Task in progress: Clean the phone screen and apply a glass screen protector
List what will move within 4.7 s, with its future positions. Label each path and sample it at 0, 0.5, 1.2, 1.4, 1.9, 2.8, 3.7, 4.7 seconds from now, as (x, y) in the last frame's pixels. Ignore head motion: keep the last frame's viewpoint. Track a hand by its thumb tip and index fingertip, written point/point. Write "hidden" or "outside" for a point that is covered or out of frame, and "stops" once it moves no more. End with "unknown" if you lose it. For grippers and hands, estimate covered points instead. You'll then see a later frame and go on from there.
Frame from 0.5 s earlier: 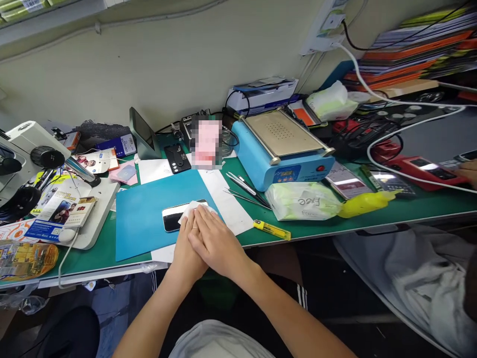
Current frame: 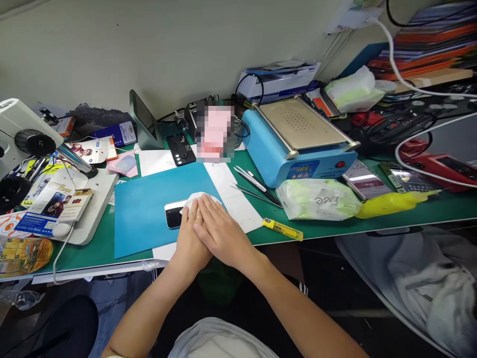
white cleaning cloth: (199, 200) (200, 203) (183, 210) (180, 215) (164, 219) (145, 218) stops
left hand: (216, 233)/(217, 207) (217, 232)/(217, 207) (198, 231)/(190, 210) (187, 239)/(186, 217) (166, 236)/(168, 222) (153, 195)/(158, 197) (150, 206)/(158, 198) (151, 194)/(157, 199)
right hand: (195, 229)/(197, 203) (195, 226)/(198, 202) (212, 220)/(205, 193) (212, 219)/(200, 195) (199, 223)/(193, 197) (161, 206)/(163, 214) (152, 207)/(160, 208) (149, 231)/(162, 212)

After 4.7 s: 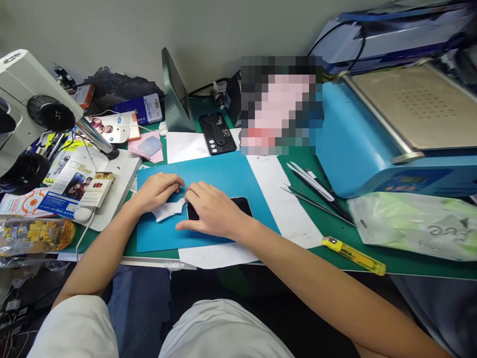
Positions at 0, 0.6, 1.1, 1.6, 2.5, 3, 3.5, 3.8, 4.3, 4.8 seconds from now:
white cleaning cloth: (169, 209) (169, 209) (169, 209) (169, 209) (169, 209) (169, 209) (170, 211) (181, 206) (217, 219) (210, 223)
clear glass screen protector: hidden hidden hidden hidden (220, 208) (225, 183) (224, 179) stops
left hand: (177, 184)/(182, 189) (178, 185)/(184, 190) (178, 185)/(185, 189) (181, 188)/(188, 192) (180, 186)/(188, 190) (178, 181)/(186, 184) (183, 206)/(178, 203) (188, 201)/(184, 205) (210, 206)/(212, 203) (195, 234)/(198, 232)
right hand: (173, 228)/(188, 206) (185, 242)/(188, 208) (186, 240)/(188, 210) (185, 240)/(189, 212) (187, 237)/(190, 209) (189, 186)/(198, 188) (249, 238)/(240, 233) (253, 234)/(243, 227) (224, 215)/(220, 217) (233, 221)/(219, 221)

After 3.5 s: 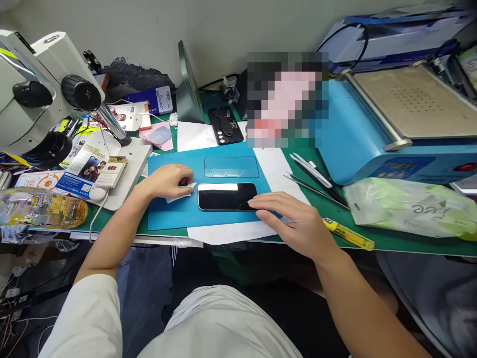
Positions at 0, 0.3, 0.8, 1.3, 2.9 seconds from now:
white cleaning cloth: (181, 192) (193, 184) (226, 191) (219, 199) (254, 191)
left hand: (192, 188)/(188, 187) (200, 180)/(195, 185) (224, 180)/(224, 179) (206, 209)/(208, 209) (275, 232)/(290, 207)
right hand: (256, 213)/(247, 209) (260, 209)/(251, 204) (235, 189)/(230, 194) (241, 199)/(228, 200) (236, 218)/(245, 187)

